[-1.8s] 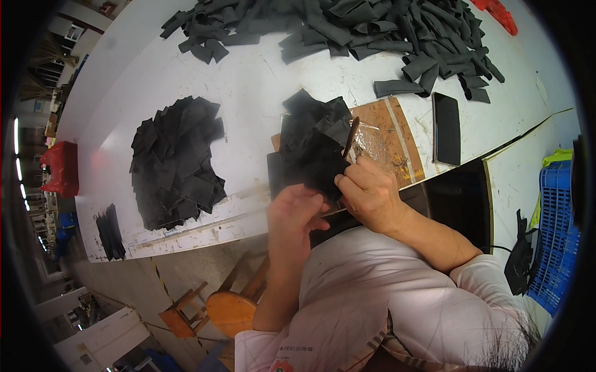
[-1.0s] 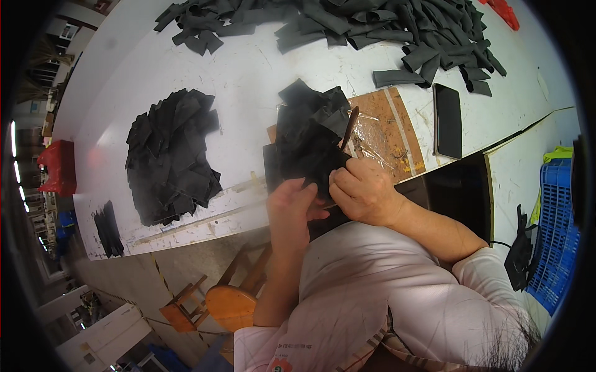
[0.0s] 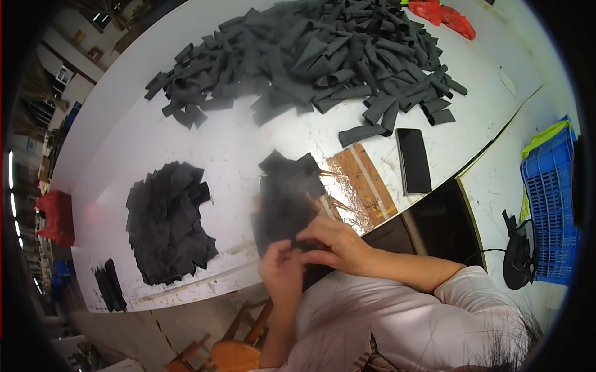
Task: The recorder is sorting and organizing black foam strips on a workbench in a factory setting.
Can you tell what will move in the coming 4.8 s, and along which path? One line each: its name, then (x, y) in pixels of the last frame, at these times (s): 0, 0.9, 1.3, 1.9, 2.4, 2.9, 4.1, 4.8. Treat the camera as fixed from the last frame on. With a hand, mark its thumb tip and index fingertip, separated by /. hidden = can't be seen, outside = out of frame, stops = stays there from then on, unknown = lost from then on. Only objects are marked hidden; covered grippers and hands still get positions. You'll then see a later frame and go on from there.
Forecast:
black fabric sleeve: (304, 246) (312, 246) (314, 233) (316, 213) (299, 200) (315, 197) (295, 203) hidden
left hand: (295, 249)/(292, 245) (302, 258)/(295, 235) (299, 229)/(297, 216) (305, 213)/(299, 183) (296, 200)/(289, 186) (324, 197)/(319, 182) (271, 200)/(279, 186) (245, 160)/(243, 159)
right hand: (307, 254)/(307, 240) (313, 237)/(313, 239) (324, 218)/(328, 220) (306, 183)/(318, 191) (308, 184)/(315, 186) (318, 205)/(328, 198) (312, 214)/(330, 204) (337, 210)/(339, 202)

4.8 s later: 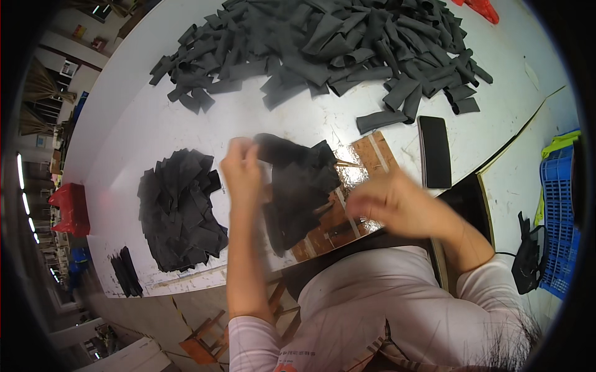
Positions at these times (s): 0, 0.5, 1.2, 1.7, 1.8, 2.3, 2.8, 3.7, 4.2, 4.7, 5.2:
black fabric sleeve: (281, 152) (307, 240) (324, 250) (327, 260) (327, 258) (326, 249) (326, 247) (321, 251) (328, 274) (324, 237) (319, 198)
left hand: (254, 151)/(251, 150) (296, 244)/(297, 232) (299, 249)/(306, 242) (315, 253)/(311, 251) (312, 249)/(309, 247) (318, 259)/(317, 255) (317, 256)/(318, 255) (316, 260)/(308, 247) (326, 281)/(323, 244) (305, 233)/(299, 222) (294, 196)/(307, 176)
right hand: (351, 214)/(353, 205) (312, 261)/(312, 247) (341, 242)/(333, 238) (329, 259)/(327, 251) (328, 258)/(329, 251) (347, 248)/(340, 246) (341, 250)/(339, 246) (329, 246)/(326, 245) (330, 247)/(333, 248) (326, 225)/(342, 219) (320, 178)/(334, 189)

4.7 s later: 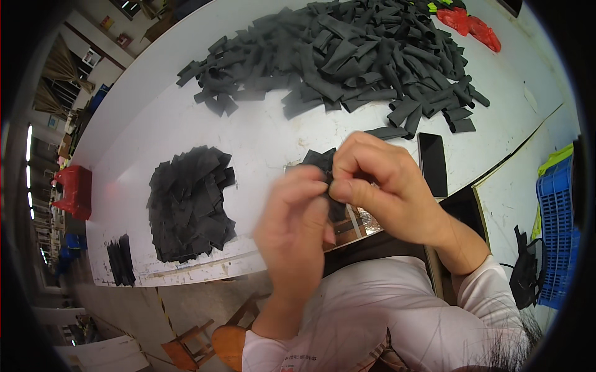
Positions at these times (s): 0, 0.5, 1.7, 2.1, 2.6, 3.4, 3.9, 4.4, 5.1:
black fabric sleeve: (334, 200) (328, 189) (321, 185) (313, 186) hidden hidden hidden hidden hidden
black fabric sleeve: hidden hidden hidden hidden (309, 188) (301, 235) (336, 251) (336, 258) (310, 238)
left hand: (319, 196)/(315, 186) (306, 185)/(319, 170) (303, 185)/(306, 170) (284, 187)/(292, 171) (300, 175)/(294, 171) (285, 219)/(277, 203) (303, 223)/(310, 218) (311, 248)/(315, 242) (304, 241)/(300, 238)
right hand: (337, 189)/(349, 187) (331, 171)/(342, 183) (339, 196)/(349, 189) (332, 203)/(350, 193) (359, 100)/(358, 98) (312, 249)/(319, 213) (332, 245)/(338, 240) (332, 252)/(327, 248) (313, 251)/(310, 235)

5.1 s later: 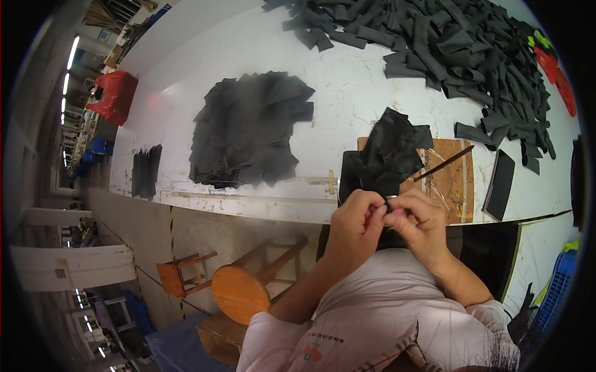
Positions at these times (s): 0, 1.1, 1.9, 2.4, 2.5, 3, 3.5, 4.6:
black fabric sleeve: (387, 206) (400, 216) (388, 207) (407, 208) (409, 200) (421, 232) (426, 159) (443, 170)
left hand: (378, 207)/(377, 203) (389, 218)/(390, 192) (374, 205)/(357, 173) (387, 220)/(380, 178) (386, 210)/(382, 180) (414, 223)/(414, 193) (409, 152)/(421, 135) (460, 170)/(465, 157)
right hand: (387, 221)/(390, 204) (405, 203)/(405, 210) (399, 209)/(404, 210) (407, 211)/(412, 206) (410, 211)/(414, 207) (428, 205)/(431, 205) (439, 146)/(438, 167) (433, 177)/(438, 173)

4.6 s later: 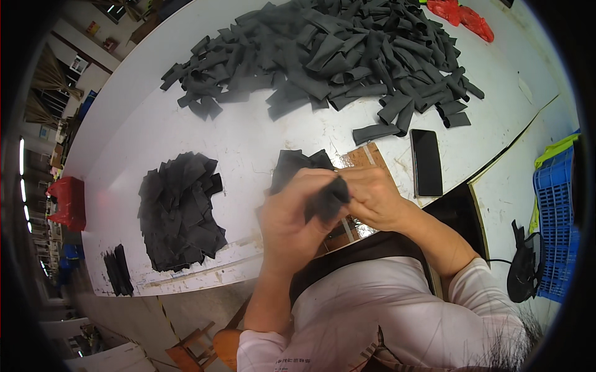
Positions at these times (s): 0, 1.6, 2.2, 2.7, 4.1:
black fabric sleeve: (328, 200) (309, 198) hidden hidden hidden
black fabric sleeve: hidden hidden (246, 179) (283, 224) (366, 205)
left hand: (334, 200)/(335, 184) (298, 202)/(294, 198) (245, 189)/(236, 183) (245, 213)/(263, 230) (332, 235)/(335, 223)
right hand: (327, 206)/(335, 198) (332, 213)/(336, 205) (308, 218)/(316, 213) (310, 210)/(321, 221) (357, 204)/(345, 213)

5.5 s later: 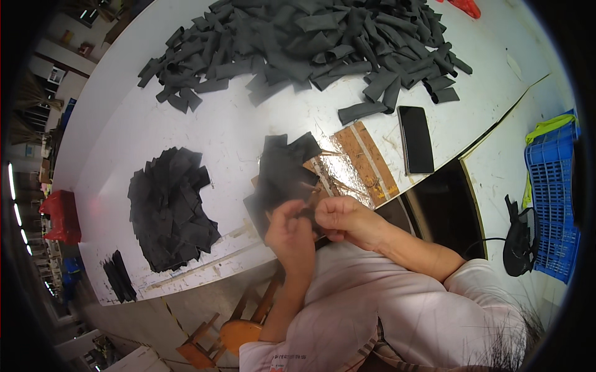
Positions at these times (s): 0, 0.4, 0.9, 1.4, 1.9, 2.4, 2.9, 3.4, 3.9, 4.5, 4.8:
black fabric sleeve: (314, 221) (325, 226) (282, 194) (307, 193) (298, 182) (308, 188) (283, 194) (318, 181) (292, 190) (278, 31) hidden
left hand: (303, 220)/(300, 206) (323, 240)/(324, 213) (260, 185)/(273, 164) (288, 190)/(285, 170) (291, 187)/(290, 170) (314, 198)/(295, 172) (271, 197)/(271, 187) (329, 185)/(325, 178) (252, 197)/(262, 184) (259, 179)/(251, 168) (257, 187)/(251, 185)
right hand: (321, 215)/(322, 219) (331, 217)/(333, 220) (296, 174)/(310, 181) (306, 179)/(315, 186) (305, 170)/(318, 184) (300, 178)/(310, 184) (314, 198)/(315, 179) (321, 196)/(327, 191) (312, 196)/(327, 183) (290, 85)/(317, 87) (325, 188)/(328, 186)

